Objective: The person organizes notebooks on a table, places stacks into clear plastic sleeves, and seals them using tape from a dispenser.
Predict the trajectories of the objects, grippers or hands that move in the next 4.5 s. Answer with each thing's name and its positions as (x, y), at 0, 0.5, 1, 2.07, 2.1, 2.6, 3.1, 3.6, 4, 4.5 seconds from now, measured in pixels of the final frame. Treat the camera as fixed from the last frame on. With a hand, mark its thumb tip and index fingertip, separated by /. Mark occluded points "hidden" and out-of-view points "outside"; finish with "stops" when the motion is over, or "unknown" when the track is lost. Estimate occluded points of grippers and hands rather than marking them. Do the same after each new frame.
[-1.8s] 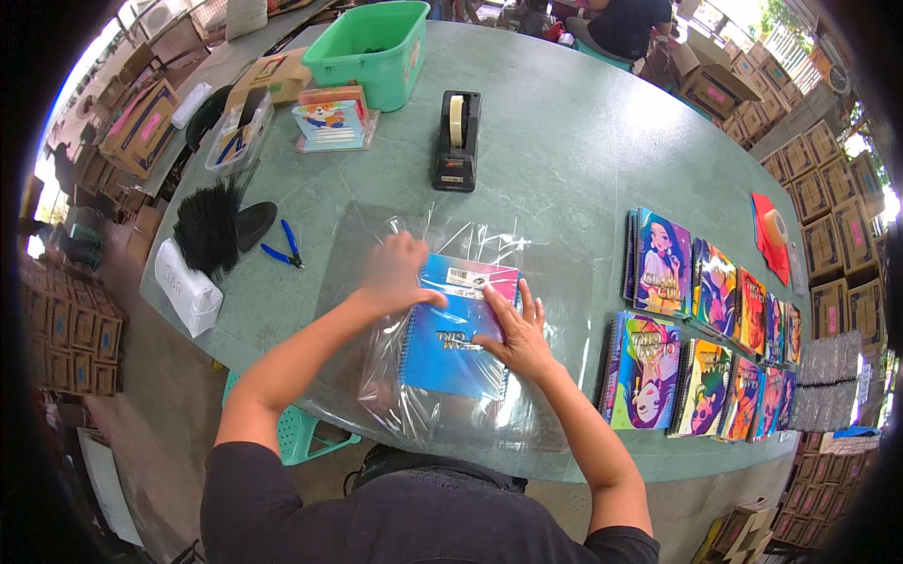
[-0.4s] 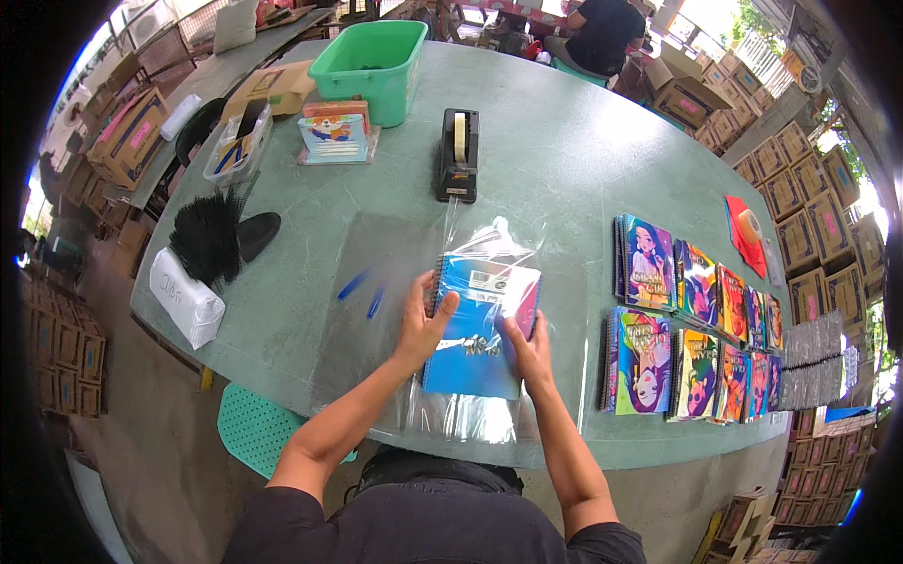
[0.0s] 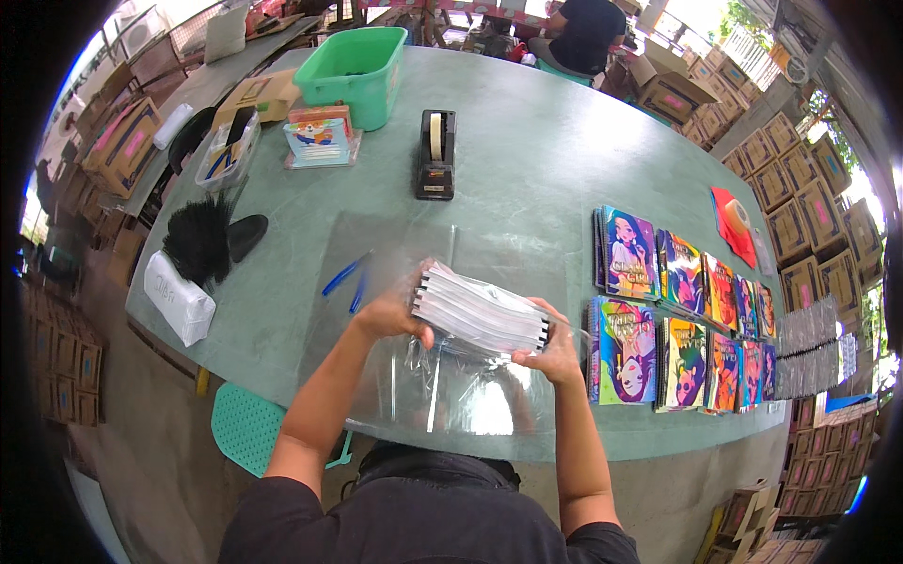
stack of blue spiral notebooks: (481, 313) (501, 325) (496, 310) (498, 320) (499, 321) (483, 312) (482, 309) (474, 311) (466, 320) (467, 317)
left hand: (431, 345)/(451, 268) (477, 360)/(531, 306) (451, 336)/(482, 322) (498, 322)/(492, 316) (496, 321)/(494, 315) (483, 342)/(473, 315) (468, 312)/(477, 290) (439, 336)/(455, 329) (436, 161)/(431, 175) (432, 172)/(430, 182)
right hand: (506, 359)/(515, 301) (505, 367)/(544, 344) (507, 354)/(497, 330) (494, 362)/(487, 338) (492, 362)/(485, 339) (488, 371)/(498, 342) (504, 323)/(506, 295) (484, 352)/(471, 312) (487, 359)/(468, 322) (489, 358)/(470, 319)

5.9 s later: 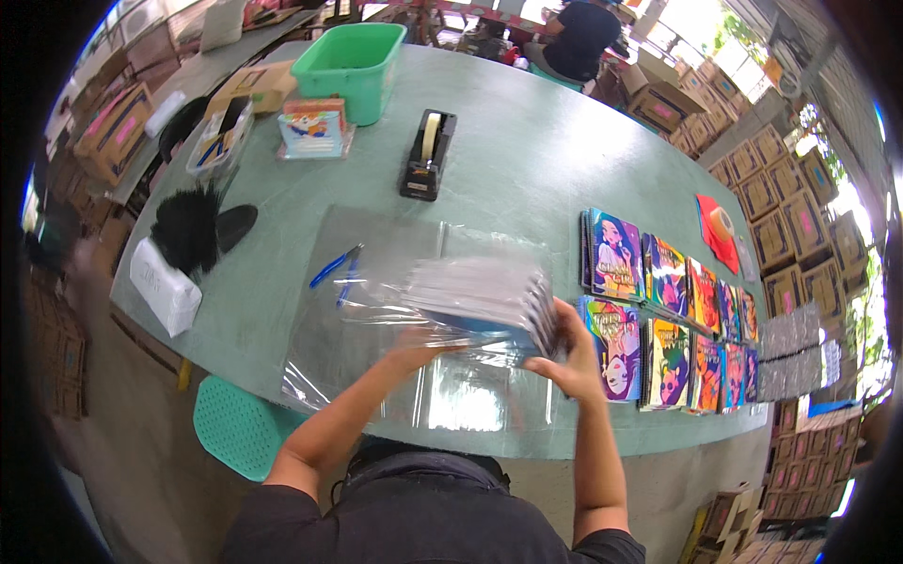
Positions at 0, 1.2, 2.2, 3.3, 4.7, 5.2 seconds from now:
stack of blue spiral notebooks: (483, 307) (513, 308) (523, 312) (514, 309) (520, 311) (509, 302)
clear plastic wrapping sheet: (451, 303) (515, 316) (517, 317) (510, 315) (520, 309) (509, 300)
left hand: (463, 344)/(459, 314) (482, 400)/(483, 393) (506, 298)/(500, 291) (485, 328)/(507, 307) (496, 331)/(506, 317) (481, 311)/(489, 303)
right hand: (531, 364)/(553, 301) (541, 358)/(563, 330) (542, 358)/(535, 319) (519, 368)/(528, 328) (540, 334)/(533, 319) (523, 349)/(507, 310)

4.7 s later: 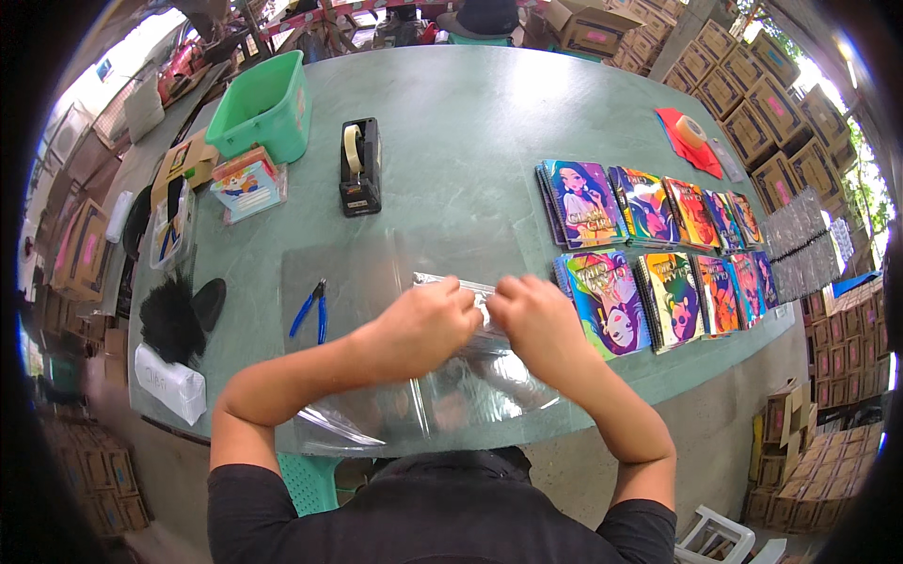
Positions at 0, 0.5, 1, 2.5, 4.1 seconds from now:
stack of blue spiral notebooks: (480, 310) (461, 300) (457, 308) (456, 334) (843, 247)
clear plastic wrapping sheet: (480, 307) (461, 298) (457, 308) (456, 334) (843, 247)
left hand: (461, 339)/(465, 322) (440, 323)/(443, 313) (353, 159)/(350, 181) (444, 354)/(434, 361) (739, 321)/(739, 305)
right hand: (509, 326)/(498, 312) (498, 346)/(467, 312) (508, 346)/(470, 318) (503, 365)/(470, 340) (850, 265)/(850, 262)

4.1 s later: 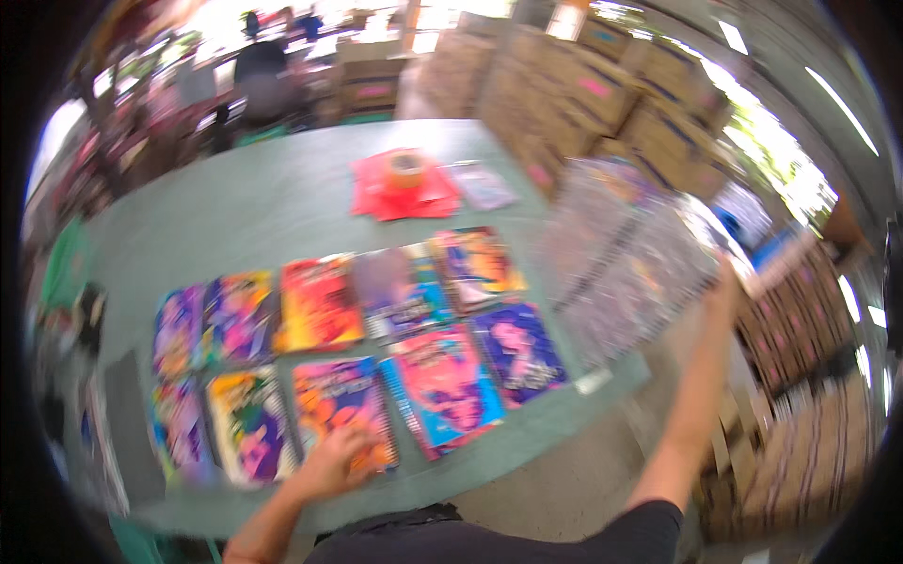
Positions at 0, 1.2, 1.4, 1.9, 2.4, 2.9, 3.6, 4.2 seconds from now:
stack of blue spiral notebooks: hidden (338, 422) (337, 423) (333, 421) (346, 412) (436, 411) (419, 425) (535, 398)
left hand: (373, 463)/(371, 437) (252, 321)/(256, 289) (225, 347)/(222, 325) (189, 480)/(181, 462) (194, 434)/(173, 402) (381, 463)/(369, 425) (354, 328)/(354, 296) (483, 430)/(473, 403)
right hand: (728, 260)/(727, 254) (357, 424)/(355, 410) (359, 411)/(353, 400) (362, 414)/(353, 392) (382, 419)/(381, 390) (472, 399)/(461, 395) (444, 428)/(457, 397) (579, 404)/(557, 395)

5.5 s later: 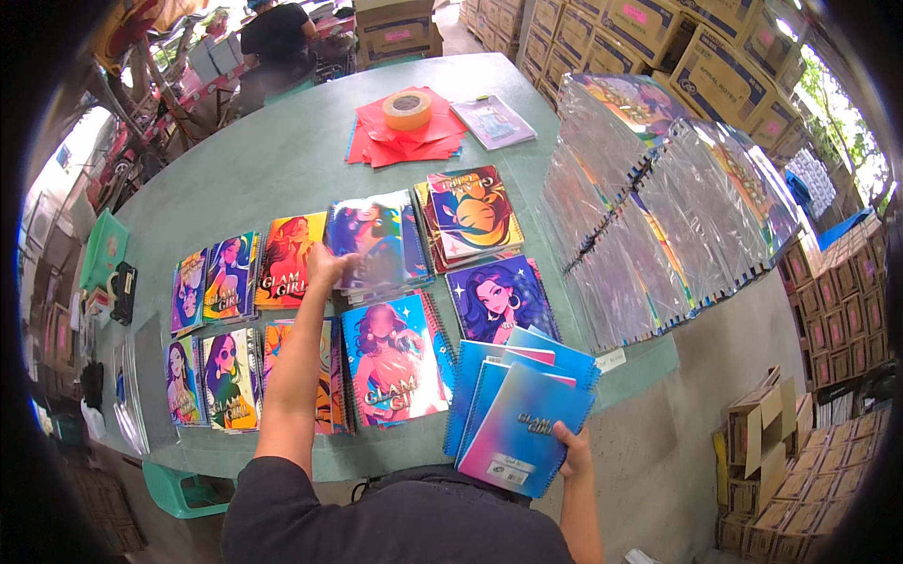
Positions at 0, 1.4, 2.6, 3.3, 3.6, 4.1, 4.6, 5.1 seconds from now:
stack of blue spiral notebooks: (522, 419) (512, 427) (183, 505) (131, 402) (139, 407) (127, 393) (137, 399) (156, 394)
left hand: (354, 253)/(322, 243) (475, 295)/(430, 251) (173, 511)/(151, 498) (124, 388)/(125, 383) (141, 424)/(129, 388) (139, 417)/(121, 387) (142, 418)/(133, 398) (152, 421)/(146, 399)
right hand: (555, 423)/(557, 403) (547, 445)/(546, 422) (184, 491)/(198, 468) (129, 421)/(130, 373) (131, 418)/(138, 380) (120, 414)/(123, 374) (142, 416)/(137, 385) (169, 418)/(165, 393)

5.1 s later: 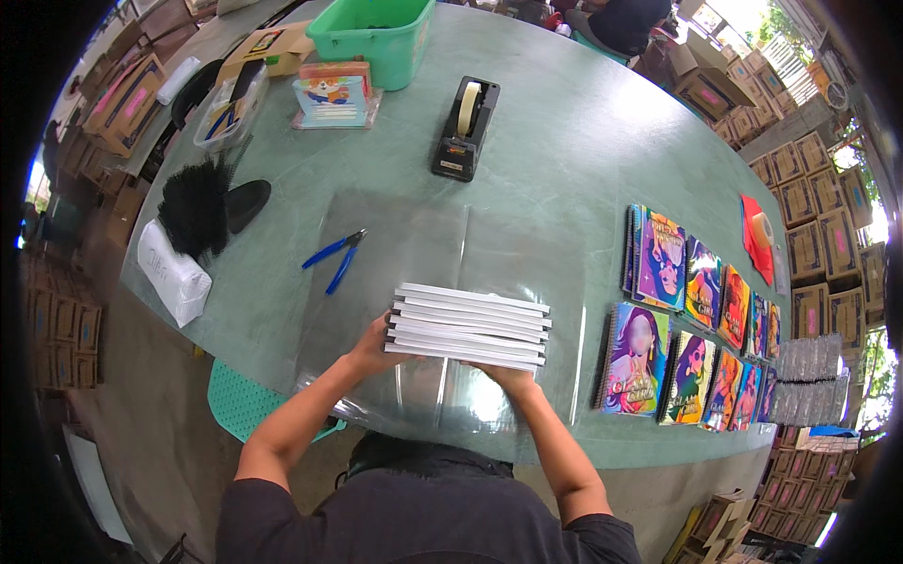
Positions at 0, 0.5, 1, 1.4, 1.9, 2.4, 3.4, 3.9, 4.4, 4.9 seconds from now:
stack of blue spiral notebooks: (468, 329) (458, 310) (467, 319) stops
clear plastic wrapping sheet: (487, 321) (487, 321) (479, 326) (473, 328) (474, 321) (470, 321) (440, 323) (435, 315) (449, 312) (415, 316)
blue-handled cutting pliers: (339, 257) (339, 257) (339, 257) (339, 257) (339, 257) (339, 257) (339, 257) (321, 237) (290, 218) (290, 218)
left hand: (419, 363)/(418, 321) (424, 379)/(433, 346) (433, 381)/(431, 354) (377, 359)/(356, 324) (367, 356)/(354, 333) (410, 298)/(400, 276) (442, 299)/(466, 302) (346, 252)/(348, 232) (507, 246)/(497, 232) (377, 282)/(369, 257)
right hand: (466, 368)/(482, 331) (469, 361)/(482, 342) (528, 335)/(551, 317) (557, 332)/(565, 309) (555, 334)/(563, 319) (554, 334)/(542, 339) (431, 390)/(427, 366) (461, 334)/(479, 300) (454, 336)/(475, 300) (457, 329)/(477, 294)

